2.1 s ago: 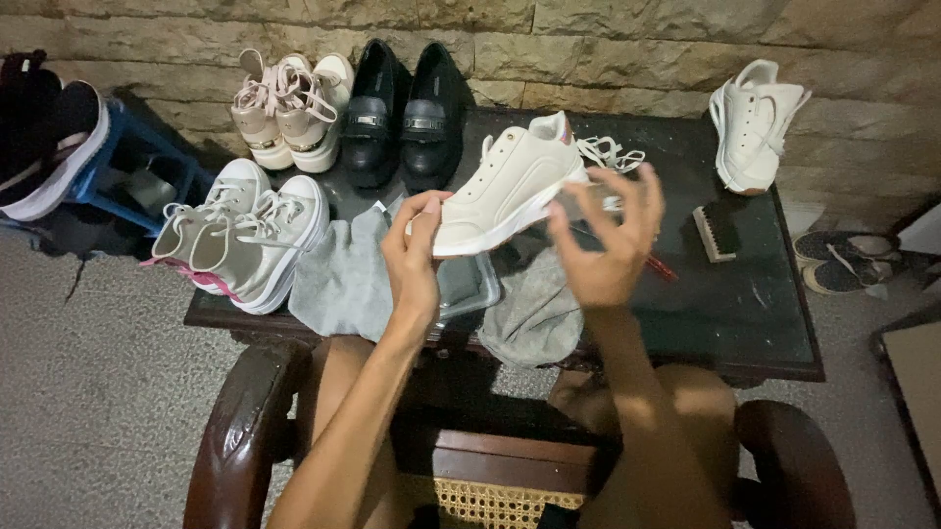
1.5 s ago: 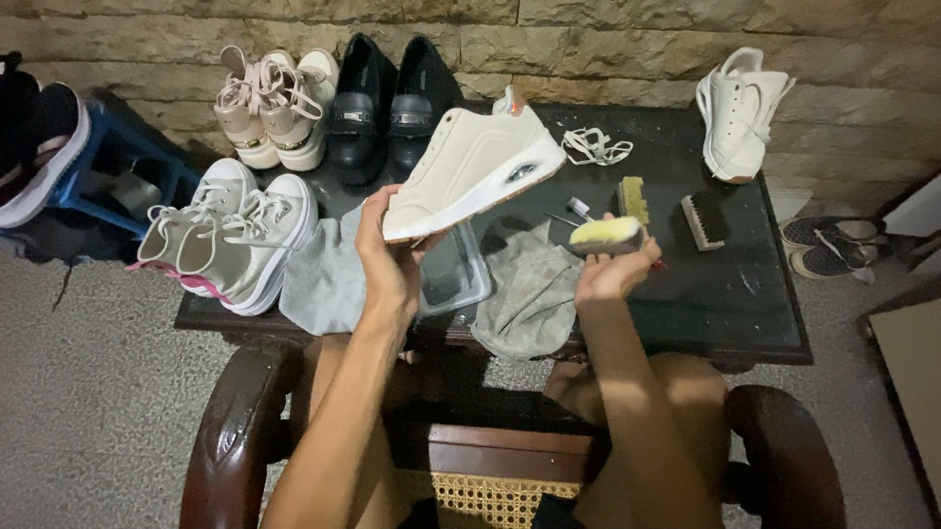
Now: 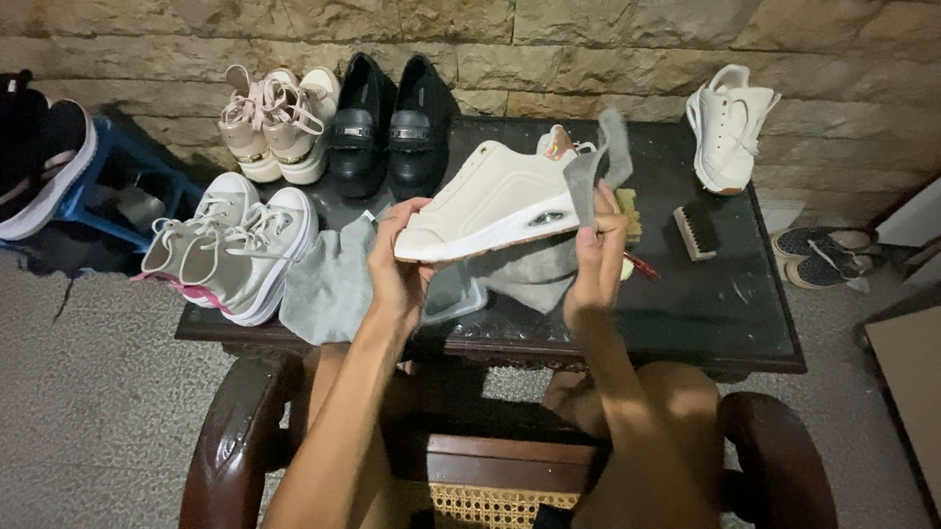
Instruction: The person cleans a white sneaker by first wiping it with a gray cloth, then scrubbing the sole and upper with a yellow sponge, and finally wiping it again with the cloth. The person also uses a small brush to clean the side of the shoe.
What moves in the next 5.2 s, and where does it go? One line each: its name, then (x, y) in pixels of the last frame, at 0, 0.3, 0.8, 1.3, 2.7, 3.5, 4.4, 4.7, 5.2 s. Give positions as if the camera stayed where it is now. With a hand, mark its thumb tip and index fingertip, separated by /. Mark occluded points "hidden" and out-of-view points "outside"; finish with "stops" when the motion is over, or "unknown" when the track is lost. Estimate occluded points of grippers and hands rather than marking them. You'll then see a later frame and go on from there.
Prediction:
white unlaced sneaker: (493, 206) (495, 198) (473, 191) (502, 185) (537, 209) (529, 192) (487, 178) (497, 175) (504, 186)
darker gray cloth: (566, 235) (570, 237) (529, 240) (599, 226) (594, 233) (574, 256) (524, 286) (482, 295) (588, 239)
left hand: (402, 210)/(425, 204) (398, 213)/(417, 205) (399, 211)/(416, 203) (404, 212)/(430, 199) (499, 248)/(477, 185) (487, 250)/(466, 184) (459, 222)/(434, 173) (464, 226)/(440, 178) (459, 237)/(443, 178)
right hand: (592, 233)/(582, 238) (596, 232)/(587, 237) (559, 247)/(550, 243) (627, 234)/(658, 210) (615, 221)/(624, 202) (539, 231)/(549, 216) (501, 257)/(541, 236) (477, 270)/(508, 260) (608, 219)/(663, 201)

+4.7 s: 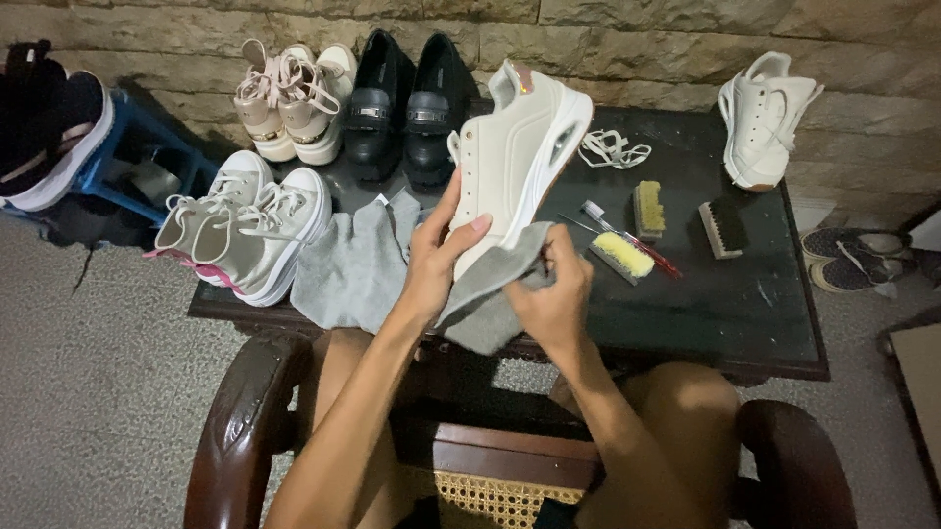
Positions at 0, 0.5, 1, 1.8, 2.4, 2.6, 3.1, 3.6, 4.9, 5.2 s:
white unlaced sneaker: (518, 162) (524, 173) (550, 200) (540, 203) (503, 187) (504, 190) (491, 182) (490, 181) (488, 191) (495, 195)
darker gray cloth: (497, 287) (610, 232) (605, 230) (570, 273) (550, 282) (552, 285) (557, 279) (535, 274) (551, 284) (548, 284)
left hand: (481, 214)/(458, 163) (475, 226)/(460, 163) (491, 257)/(488, 190) (481, 242)/(474, 169) (514, 255)/(398, 165) (518, 250)/(436, 165) (488, 216)/(401, 183) (492, 224)/(451, 182) (491, 232)/(425, 197) (507, 241)/(443, 198)
right hand: (493, 260)/(525, 251) (631, 211)/(692, 194) (585, 206)/(651, 176) (573, 217)/(643, 167) (559, 237)/(610, 194) (565, 242)/(607, 191) (607, 220)/(612, 188) (554, 226)/(539, 233) (590, 223)/(604, 190) (576, 233)/(607, 194)

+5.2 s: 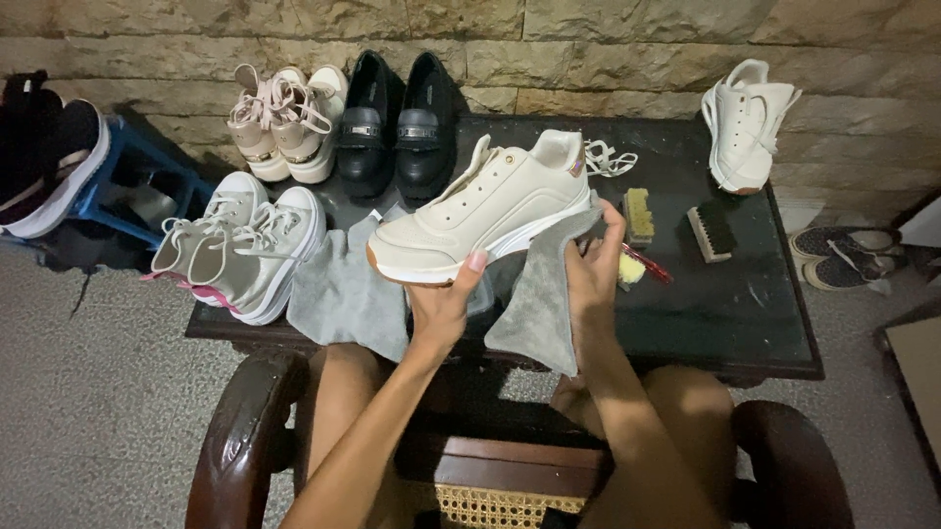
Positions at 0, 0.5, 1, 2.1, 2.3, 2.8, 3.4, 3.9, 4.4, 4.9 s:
white unlaced sneaker: (485, 209) (486, 213) (454, 204) (501, 218) (465, 200) (462, 210) (482, 219) (457, 201) (471, 206) (483, 211)
darker gray cloth: (541, 294) (530, 296) (568, 268) (515, 343) (517, 327) (524, 296) (533, 303) (545, 277) (542, 271) (530, 284)
left hand: (498, 254)/(435, 213) (495, 255)/(430, 212) (449, 248)/(392, 208) (492, 269)/(443, 224) (458, 249)/(414, 212) (462, 263)/(413, 219) (508, 273)/(464, 231) (448, 238)/(402, 205) (462, 247)/(408, 210) (486, 256)/(441, 213)
right hand: (567, 243)/(596, 204) (559, 239)/(590, 203) (620, 229)/(621, 210) (495, 300)/(493, 299) (514, 294)/(497, 275) (546, 232)/(555, 201) (574, 242)/(574, 270) (585, 227)/(598, 194) (561, 234)/(633, 184) (562, 234)/(603, 188)

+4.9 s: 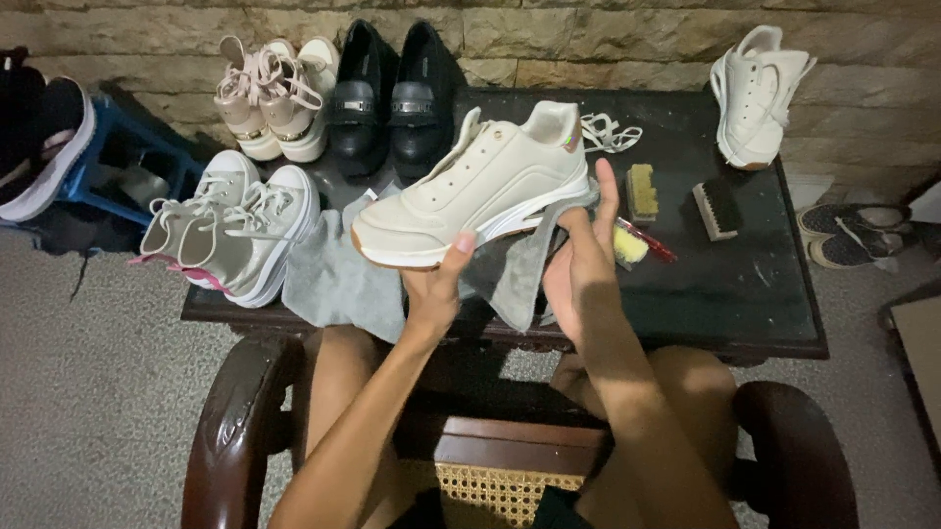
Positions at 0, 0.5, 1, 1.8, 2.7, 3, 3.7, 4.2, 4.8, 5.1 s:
white unlaced sneaker: (478, 188) (480, 190) (484, 193) (473, 181) (480, 184) (459, 169) (508, 188) (563, 159) (560, 173) (553, 178)
darker gray cloth: (526, 264) (513, 276) (535, 269) (526, 266) (521, 276) (533, 271) (509, 288) stops
left hand: (481, 235)/(434, 191) (489, 236)/(436, 193) (487, 241)/(429, 195) (450, 226)/(418, 177) (487, 232)/(435, 187) (404, 187)/(392, 176) (514, 259)/(465, 182) (561, 323)/(579, 297) (476, 253)/(459, 194) (485, 222)/(458, 178)
right hand: (560, 212)/(604, 163) (530, 215)/(586, 174) (568, 215)/(604, 191) (553, 203)/(587, 167) (551, 226)/(569, 197) (571, 204)/(589, 161) (573, 189)/(578, 173) (640, 174)/(602, 170) (635, 177)/(611, 169) (631, 176)/(616, 160)

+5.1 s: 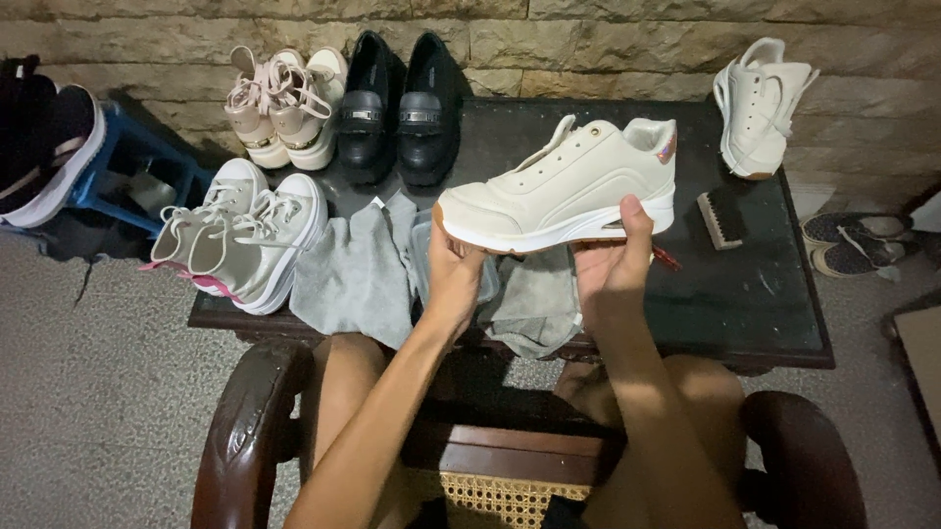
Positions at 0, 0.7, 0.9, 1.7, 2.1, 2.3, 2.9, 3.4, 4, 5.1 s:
white unlaced sneaker: (562, 188) (539, 195) (533, 196) (514, 184) (479, 162) (461, 155) (427, 144) (435, 146) (443, 146) (459, 157)
fluffy yellow-bristled brush: (641, 257) (641, 257) (641, 257) (600, 247) (626, 203) (572, 213) (489, 246) (465, 263) (503, 264) (579, 182)
left hand: (493, 230)/(467, 187) (426, 229)/(447, 159) (429, 216)/(472, 180) (398, 212)/(444, 186) (364, 202)/(409, 176) (345, 198)/(388, 170) (317, 194)/(359, 168) (323, 192)/(365, 167) (330, 194)/(372, 167) (356, 199)/(388, 172)
right hand: (640, 187)/(624, 170) (601, 203)/(607, 174) (594, 200)/(595, 176) (598, 263)/(615, 242) (641, 195)/(660, 183) (588, 206)/(566, 219) (496, 250)/(515, 223) (474, 276)/(482, 248) (522, 276)/(513, 246) (594, 206)/(619, 167)

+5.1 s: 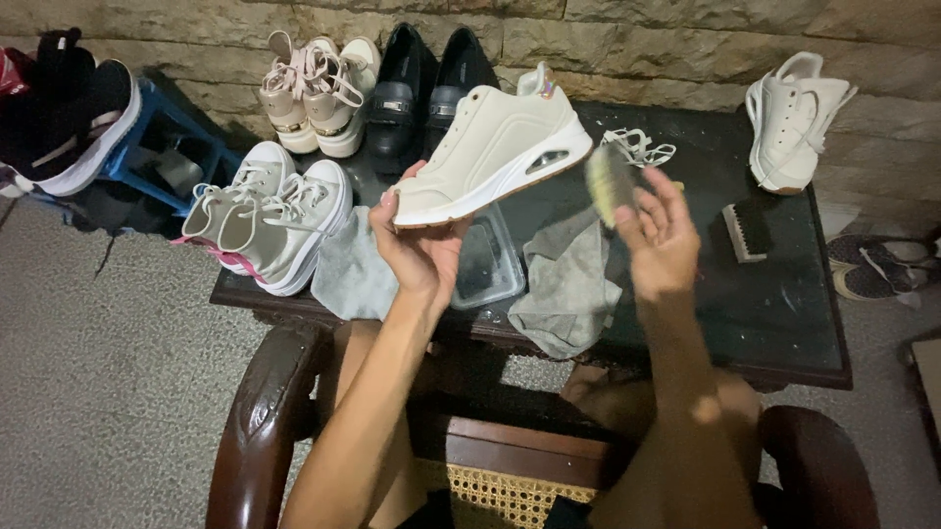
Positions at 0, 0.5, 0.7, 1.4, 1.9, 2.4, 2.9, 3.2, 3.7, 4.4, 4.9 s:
white unlaced sneaker: (493, 151) (555, 183) (570, 196) (551, 192) (527, 163) (534, 168) (531, 166) (536, 162) (533, 157) (530, 163) (538, 161)
fluffy yellow-bristled brush: (610, 184) (715, 172) (710, 171) (644, 186) (595, 215) (566, 230) (575, 228) (548, 248) (557, 242) (574, 236) (574, 239)
left hand: (389, 187)/(421, 162) (459, 221)/(491, 184) (512, 307)/(514, 183) (544, 270)/(503, 220) (523, 239)/(477, 197) (532, 250)/(490, 211) (524, 243)/(493, 220) (529, 239)/(501, 216) (528, 234)/(506, 213) (528, 238)/(521, 217) (533, 239)/(516, 221)
right hand: (622, 209)/(650, 171) (685, 200)/(682, 166) (683, 203)/(680, 169) (621, 218)/(652, 171) (618, 215)/(614, 196) (538, 266)/(571, 195) (529, 262)/(552, 214) (513, 282)/(539, 229) (526, 262)/(545, 223) (539, 251)/(557, 211) (539, 258)/(556, 220)

